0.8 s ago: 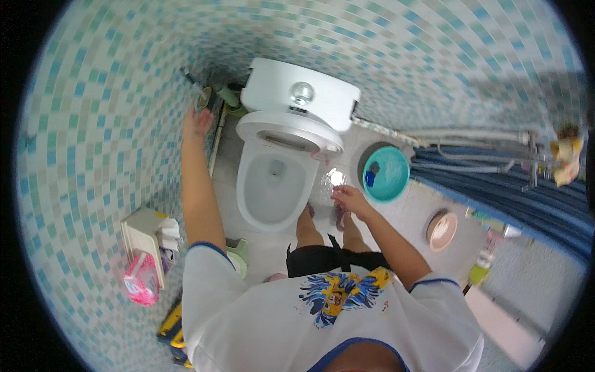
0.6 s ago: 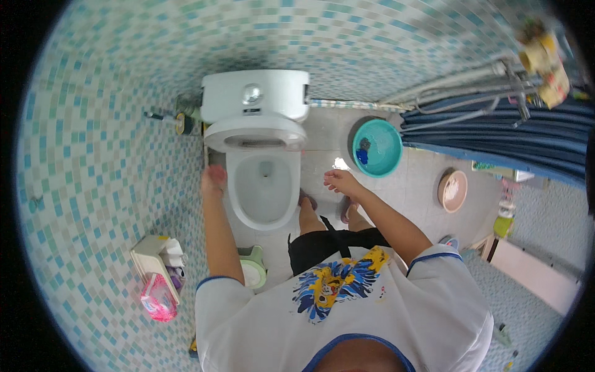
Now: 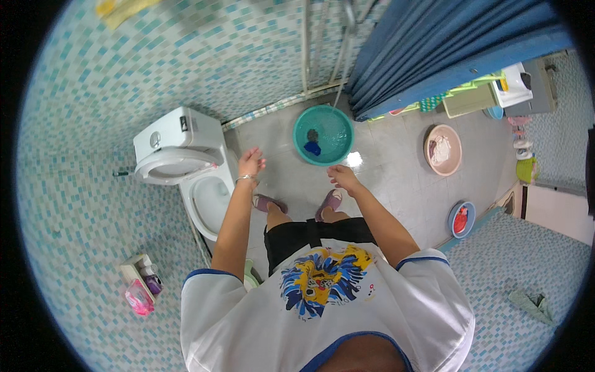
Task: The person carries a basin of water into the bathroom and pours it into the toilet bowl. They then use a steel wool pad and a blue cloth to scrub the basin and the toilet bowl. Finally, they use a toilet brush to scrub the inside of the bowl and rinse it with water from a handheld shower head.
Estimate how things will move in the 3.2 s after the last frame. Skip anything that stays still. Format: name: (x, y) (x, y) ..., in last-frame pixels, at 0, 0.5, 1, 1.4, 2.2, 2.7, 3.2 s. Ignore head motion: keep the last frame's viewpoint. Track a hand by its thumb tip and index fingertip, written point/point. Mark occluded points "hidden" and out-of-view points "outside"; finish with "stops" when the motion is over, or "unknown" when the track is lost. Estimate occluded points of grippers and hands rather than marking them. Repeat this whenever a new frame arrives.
chrome faucet lever: outside outside outside outside outside outside (360, 3)
left hand: (258, 152)/(259, 149) (339, 71)/(340, 73) (351, 51)/(353, 57) (338, 60)/(336, 68) (335, 96)/(331, 95) (340, 39)/(340, 45) (344, 22)/(339, 26)
right hand: (327, 170)/(327, 172) (360, 87)/(351, 91) (351, 62)/(344, 62) (338, 51)/(332, 54) (353, 76)/(349, 81) (361, 123)/(360, 126) (358, 140)/(359, 142)

